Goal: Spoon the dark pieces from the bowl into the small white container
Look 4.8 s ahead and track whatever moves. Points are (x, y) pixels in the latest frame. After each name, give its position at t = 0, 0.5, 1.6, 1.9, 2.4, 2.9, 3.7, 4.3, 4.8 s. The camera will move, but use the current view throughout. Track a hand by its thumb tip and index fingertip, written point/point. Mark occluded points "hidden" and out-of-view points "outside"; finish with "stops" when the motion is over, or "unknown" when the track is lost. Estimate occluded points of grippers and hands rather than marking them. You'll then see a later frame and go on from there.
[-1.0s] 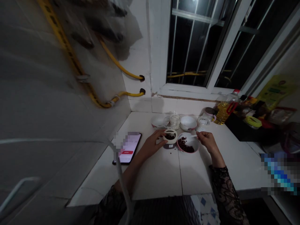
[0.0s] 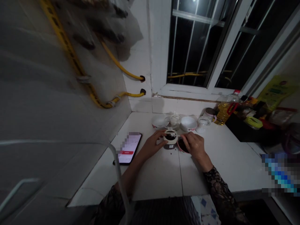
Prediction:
small white plastic spoon: (178, 134) (192, 138) (191, 137) (190, 136) (190, 137) (190, 135) (192, 137) (191, 141) (192, 138)
right hand: (182, 136)/(182, 139) (196, 134)/(198, 140) (195, 131)/(197, 139) (195, 131)/(197, 139) (194, 131)/(198, 139) (194, 129)/(197, 138) (196, 133)/(199, 139) (195, 134)/(198, 142) (196, 132)/(200, 140)

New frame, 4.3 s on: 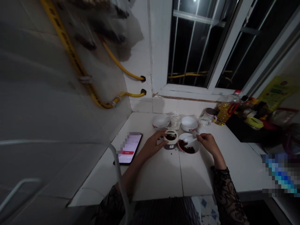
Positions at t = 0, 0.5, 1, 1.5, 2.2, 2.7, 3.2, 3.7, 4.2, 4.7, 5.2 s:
small white plastic spoon: (192, 141) (193, 138) (192, 137) (186, 132) (193, 136) (191, 139) (191, 137) (191, 137) (190, 137) (180, 132) (191, 133)
right hand: (195, 134)/(199, 142) (197, 132)/(201, 140) (196, 132)/(199, 141) (194, 127)/(195, 137) (197, 131)/(199, 139) (193, 134)/(196, 142) (195, 132)/(199, 140) (195, 132)/(198, 140) (194, 132)/(199, 140) (187, 129)/(187, 136) (196, 130)/(196, 137)

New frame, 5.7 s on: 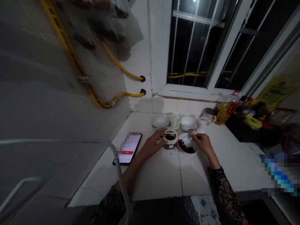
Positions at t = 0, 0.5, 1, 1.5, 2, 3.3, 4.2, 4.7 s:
right hand: (191, 134)/(192, 141) (194, 132)/(197, 140) (194, 132)/(198, 140) (194, 132)/(197, 140) (194, 131)/(197, 139) (192, 137)/(196, 144) (196, 134)/(200, 142) (196, 133)/(200, 141)

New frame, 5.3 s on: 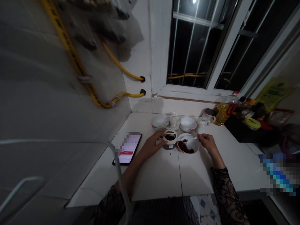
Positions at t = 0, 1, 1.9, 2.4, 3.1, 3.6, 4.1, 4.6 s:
small white plastic spoon: (191, 139) (186, 131) (191, 139) (191, 138) (185, 131) (189, 132) (190, 140) (191, 137)
right hand: (196, 133)/(200, 141) (193, 129)/(192, 135) (194, 133)/(199, 141) (195, 132)/(199, 140) (192, 126)/(193, 135) (195, 129)/(194, 135) (191, 135)/(193, 142) (194, 132)/(198, 140)

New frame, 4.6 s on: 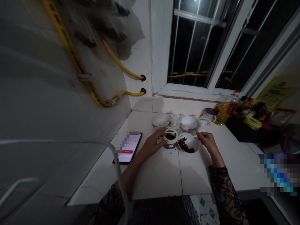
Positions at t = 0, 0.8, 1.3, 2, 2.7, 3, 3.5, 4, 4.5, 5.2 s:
small white plastic spoon: (191, 137) (190, 136) (188, 133) (193, 135) (191, 137) (190, 136) (190, 137) (187, 131) (190, 131) (192, 138)
right hand: (195, 131)/(199, 140) (194, 131)/(197, 139) (193, 127)/(195, 136) (198, 130)/(199, 137) (194, 132)/(198, 140) (195, 132)/(197, 139) (194, 132)/(197, 139) (195, 127)/(194, 135) (198, 129)/(196, 135) (196, 133)/(199, 140)

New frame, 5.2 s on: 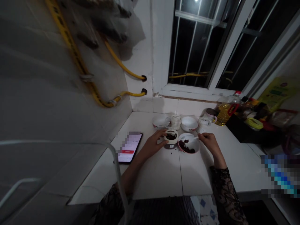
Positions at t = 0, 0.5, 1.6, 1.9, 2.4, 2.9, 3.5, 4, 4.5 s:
small white plastic spoon: (193, 139) (192, 138) (191, 138) (191, 137) (185, 131) (193, 136) stops
right hand: (197, 133)/(200, 141) (196, 132)/(200, 141) (195, 133)/(199, 141) (195, 133)/(198, 140) (193, 127)/(193, 136) (197, 131)/(198, 138) stops

